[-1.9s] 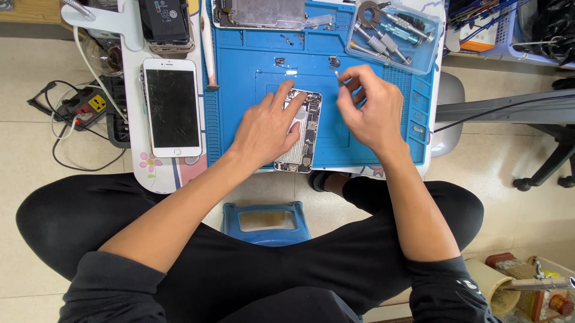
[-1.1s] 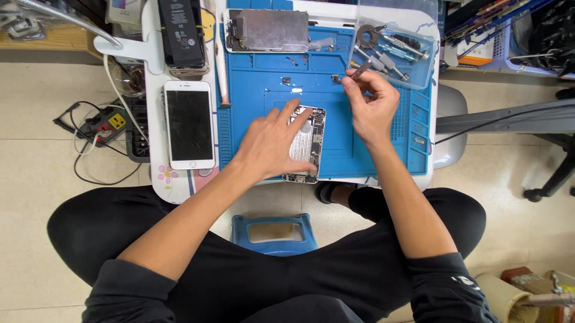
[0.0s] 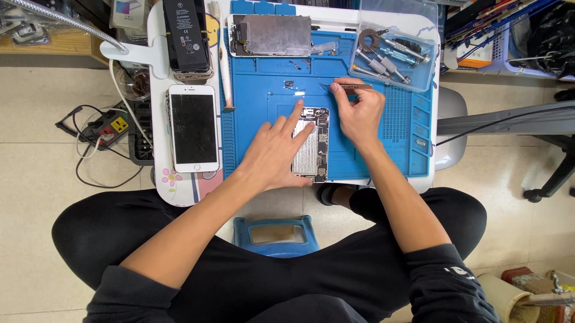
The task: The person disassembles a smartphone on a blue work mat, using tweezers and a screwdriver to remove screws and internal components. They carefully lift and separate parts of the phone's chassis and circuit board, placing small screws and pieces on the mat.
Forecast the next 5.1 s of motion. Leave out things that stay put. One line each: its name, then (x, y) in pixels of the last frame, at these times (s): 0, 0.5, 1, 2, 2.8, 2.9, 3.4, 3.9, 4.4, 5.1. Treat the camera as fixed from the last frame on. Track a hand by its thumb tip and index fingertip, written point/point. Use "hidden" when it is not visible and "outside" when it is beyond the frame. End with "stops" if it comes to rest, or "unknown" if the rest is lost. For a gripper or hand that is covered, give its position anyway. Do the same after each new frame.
curved metal tweezers: (350, 86) (350, 86) (344, 89) (335, 92) (361, 108) (357, 110) (349, 108) stops
left hand: (308, 187)/(311, 126) (305, 187)/(310, 126) (305, 187)/(310, 126) (308, 185)/(310, 126) (306, 143)/(307, 112) stops
right hand: (336, 82)/(335, 85) (336, 82)/(334, 84) (332, 85)/(330, 86) (325, 88)/(323, 89) (343, 108)/(340, 107) (341, 109)/(339, 108) (334, 107)/(331, 108) stops

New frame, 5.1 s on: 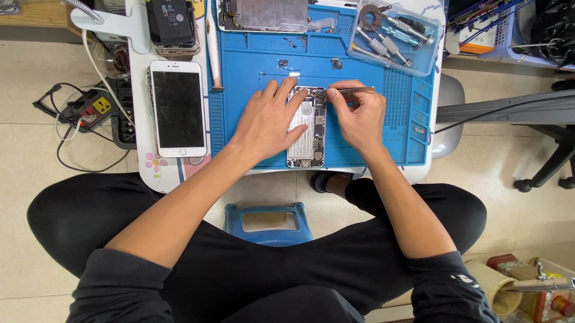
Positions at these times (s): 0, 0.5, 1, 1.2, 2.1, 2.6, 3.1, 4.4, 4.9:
curved metal tweezers: (350, 90) (347, 91) (348, 91) (347, 91) (359, 123) (361, 112) (361, 112) hidden hidden
silver precision screwdriver: (389, 45) (389, 45) (389, 45) (389, 45) (389, 45) (389, 45) (389, 45) (340, 90) (339, 89)
right hand: (334, 89)/(330, 91) (331, 89)/(328, 91) (332, 88)/(328, 90) (332, 89)/(329, 91) (369, 116)/(363, 109) (386, 77)/(381, 73) (398, 52)/(403, 50) (329, 93)/(330, 89) (326, 94)/(329, 89)

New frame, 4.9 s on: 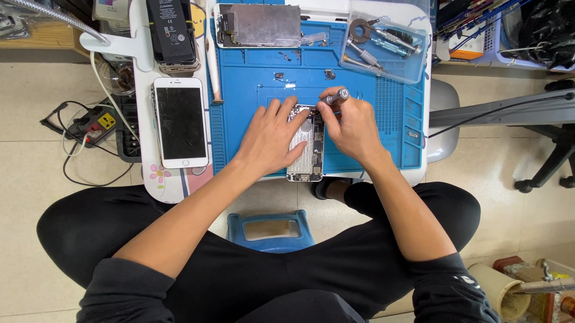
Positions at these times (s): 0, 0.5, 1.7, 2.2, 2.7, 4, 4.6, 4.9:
silver precision screwdriver: (333, 99) (332, 98) (318, 102) (318, 102) (315, 103) (317, 103) (325, 103) (384, 63)
left hand: (303, 143)/(306, 114) (303, 144)/(306, 114) (303, 143)/(306, 113) (305, 142)/(305, 110) (305, 142)/(304, 111) (307, 142)/(305, 103) (308, 142)/(305, 100) (307, 142)/(311, 107)
right hand: (321, 103)/(324, 99) (319, 104)/(322, 99) (321, 90)/(316, 88) (323, 89)/(315, 86) (316, 89)/(320, 90) (316, 86)/(314, 79) (335, 87)/(328, 75) (396, 55)/(393, 52)

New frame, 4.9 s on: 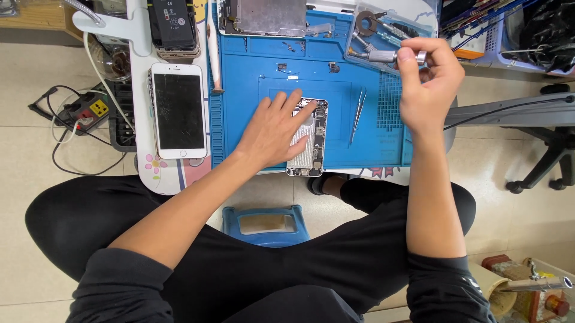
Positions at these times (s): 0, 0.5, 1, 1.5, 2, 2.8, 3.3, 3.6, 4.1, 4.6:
curved metal tweezers: (358, 115) (358, 115) (358, 115) (357, 115) (345, 106) (341, 107) (341, 108) (339, 106) (338, 105) (339, 95)
silver precision screwdriver: (392, 57) (398, 44) (385, 49) stops
right hand: (404, 48)/(400, 46) (408, 49)/(404, 42) (399, 60)/(392, 57) (359, 106)/(366, 113) (337, 106)/(335, 102) (332, 104)/(330, 104) (331, 103)/(328, 105) (332, 103)/(331, 104) (332, 104)/(331, 102) (328, 100)/(331, 90)

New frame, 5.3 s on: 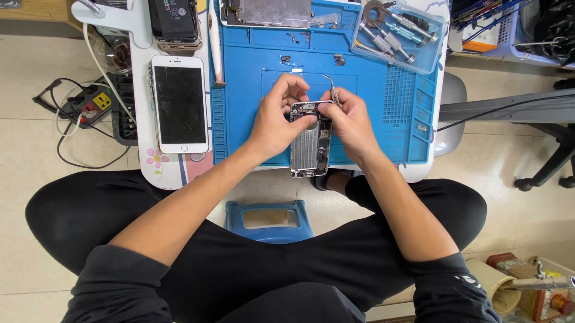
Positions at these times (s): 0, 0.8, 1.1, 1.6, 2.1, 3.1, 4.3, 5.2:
opened smartphone chassis: (310, 139) (306, 127) (294, 119) (305, 112) (306, 114) (297, 97) (335, 118) (335, 124)
curved metal tweezers: (334, 93) (354, 87) (348, 88) (335, 90) (334, 89) (327, 97) (390, 43) (348, 60)
left hand: (314, 118)/(306, 87) (321, 117)/(306, 82) (290, 104)/(296, 78) (295, 76)/(300, 68) (299, 80)/(304, 69) (315, 118)/(310, 89) (308, 121)/(320, 114) (301, 123)/(317, 117)
right hand: (319, 105)/(319, 103) (332, 92)/(337, 92) (327, 90)/(331, 91) (319, 96)/(318, 97) (319, 95)/(317, 98) (313, 102)/(315, 108) (369, 51)/(363, 53) (330, 55)/(331, 57)

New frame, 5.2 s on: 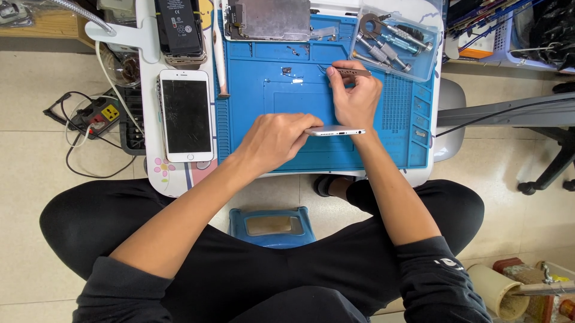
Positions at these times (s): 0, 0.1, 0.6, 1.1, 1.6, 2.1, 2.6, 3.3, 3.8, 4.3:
opened smartphone chassis: (335, 133) (335, 133) (336, 129) (328, 133) (321, 135) stops
curved metal tweezers: (347, 72) (346, 72) (351, 71) (358, 92) (352, 90) (351, 91) (348, 103) (338, 111) (339, 114) (342, 107)
left hand: (303, 132)/(319, 125) (303, 132)/(318, 125) (307, 130)/(319, 125) (305, 132)/(315, 131) (283, 86)/(291, 74) (287, 88)/(296, 89) (281, 80)/(287, 79) (285, 82)/(291, 79) (288, 83)/(293, 79) (289, 86)/(294, 79)
right hand: (330, 67)/(331, 69) (330, 67)/(330, 70) (335, 65)/(333, 69) (324, 89)/(324, 84) (321, 90)/(320, 84) (320, 93)/(319, 89) (316, 93)/(315, 89) (311, 97)/(301, 97) (310, 99)/(301, 100) (313, 96)/(309, 94)

